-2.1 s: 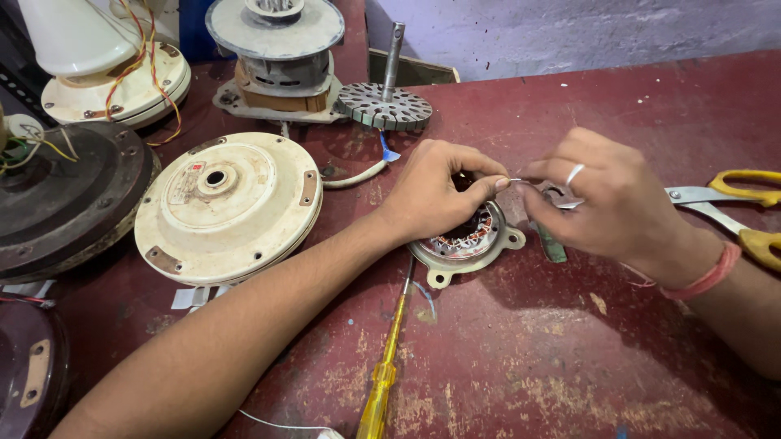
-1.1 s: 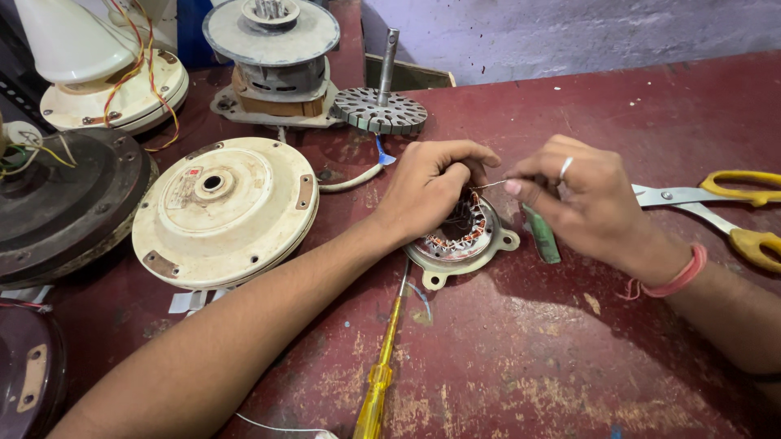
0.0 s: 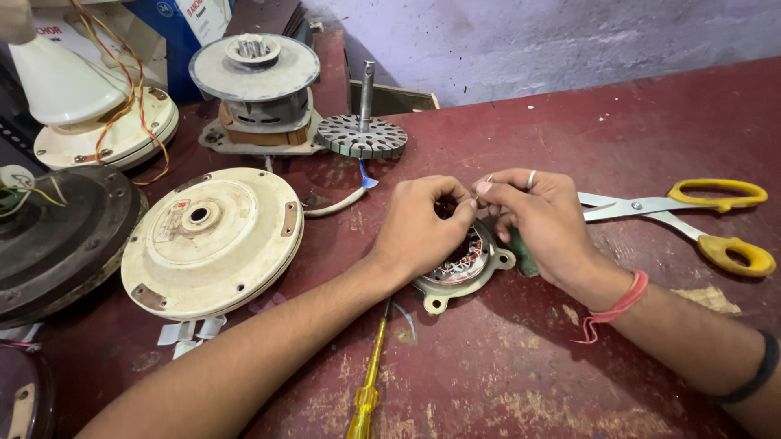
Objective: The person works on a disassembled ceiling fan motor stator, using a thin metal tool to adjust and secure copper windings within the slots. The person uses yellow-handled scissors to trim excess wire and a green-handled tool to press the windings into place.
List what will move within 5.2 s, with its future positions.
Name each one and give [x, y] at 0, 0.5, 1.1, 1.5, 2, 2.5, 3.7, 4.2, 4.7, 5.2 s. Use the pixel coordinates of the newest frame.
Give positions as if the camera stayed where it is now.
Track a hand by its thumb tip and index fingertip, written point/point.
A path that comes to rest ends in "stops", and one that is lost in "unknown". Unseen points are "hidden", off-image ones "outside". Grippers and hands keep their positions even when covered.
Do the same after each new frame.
motor stator with copper windings: [459, 260] [459, 257] [458, 250] [448, 252] [450, 244] [462, 219] [479, 218] [494, 219] [498, 213] [459, 212]
left hand: [470, 202]/[465, 205] [460, 200]/[462, 199] [431, 171]/[440, 163] [413, 155]/[428, 151] [397, 221]/[408, 233] [461, 245]/[421, 247] [448, 233]/[449, 223] [477, 253]/[495, 223] [472, 228]/[486, 217] [426, 135]/[425, 140]
right hand: [486, 186]/[476, 189] [487, 179]/[482, 177] [477, 191]/[472, 193] [507, 174]/[513, 166] [486, 270]/[481, 238] [496, 236]/[490, 219] [524, 220]/[496, 213] [553, 150]/[548, 152] [540, 146]/[543, 144] [508, 190]/[500, 184]

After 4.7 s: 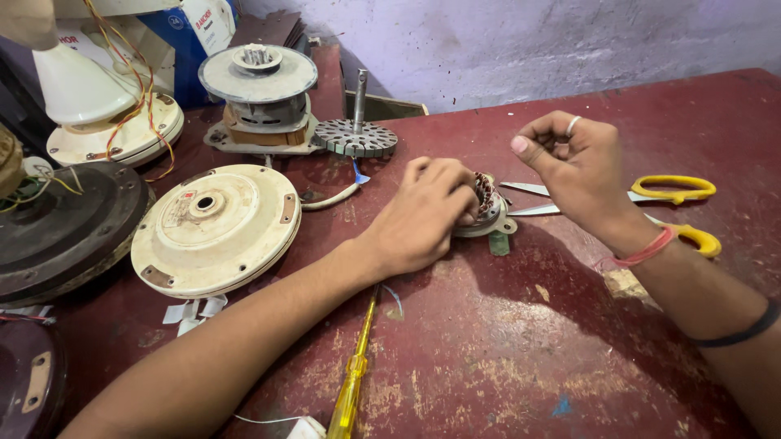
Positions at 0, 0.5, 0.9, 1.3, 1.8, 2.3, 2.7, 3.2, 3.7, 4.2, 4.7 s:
motor stator with copper windings: [481, 206] [445, 206] [441, 206] [447, 193] [448, 194] [448, 200] [448, 201] [448, 203] [442, 214] stops
yellow-handled scissors: [637, 204] [637, 204] [637, 204] [637, 204] [637, 204] [637, 204] [637, 204] [617, 192] [559, 187] [550, 184] [614, 138]
left hand: [457, 218]/[469, 207] [414, 133]/[414, 138] [418, 175]/[437, 157] [431, 187]/[439, 174] [433, 193]/[452, 183] [437, 187]/[445, 169] [436, 189]/[445, 170] [437, 192]/[441, 162] [421, 203]/[452, 170] [422, 204]/[450, 184] [428, 190]/[440, 174]
right hand: [516, 144]/[518, 143] [489, 185]/[482, 180] [444, 227]/[449, 210] [499, 172]/[499, 168] [480, 174]/[476, 172] [474, 165]/[473, 167] [580, 121]/[583, 120] [536, 182]/[547, 182] [482, 208]/[489, 182] [480, 210]/[485, 203] [579, 135]/[585, 126]

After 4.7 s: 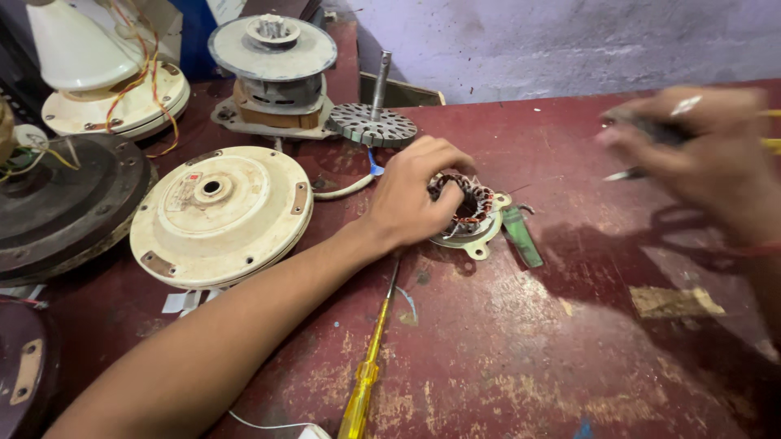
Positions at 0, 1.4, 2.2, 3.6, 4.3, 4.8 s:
motor stator with copper windings: [465, 210] [487, 202] [476, 186] stops
yellow-handled scissors: [696, 140] [626, 178] [688, 159] [659, 157] [610, 164] [666, 141]
left hand: [452, 183]/[466, 166] [458, 212]/[475, 191] [483, 220]/[468, 201] [456, 206]/[457, 188] [454, 200]/[461, 193] [447, 196]/[459, 193]
right hand: [621, 134]/[627, 124] [504, 213]/[512, 200] [577, 147]/[576, 134] [521, 199]/[528, 169] [479, 210]/[487, 186] [530, 203]/[550, 197]

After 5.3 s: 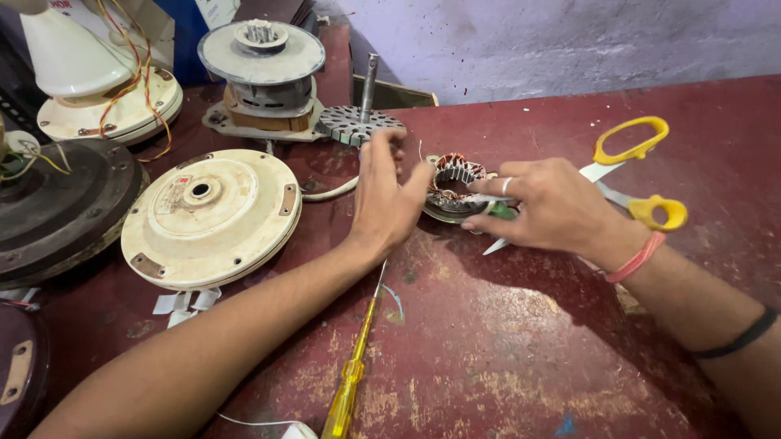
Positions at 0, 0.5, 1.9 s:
left hand: [428, 163]/[400, 136] [402, 144]/[409, 163] [444, 159]/[445, 136]
right hand: [473, 225]/[477, 192] [467, 202]/[482, 185] [509, 149]/[516, 151]

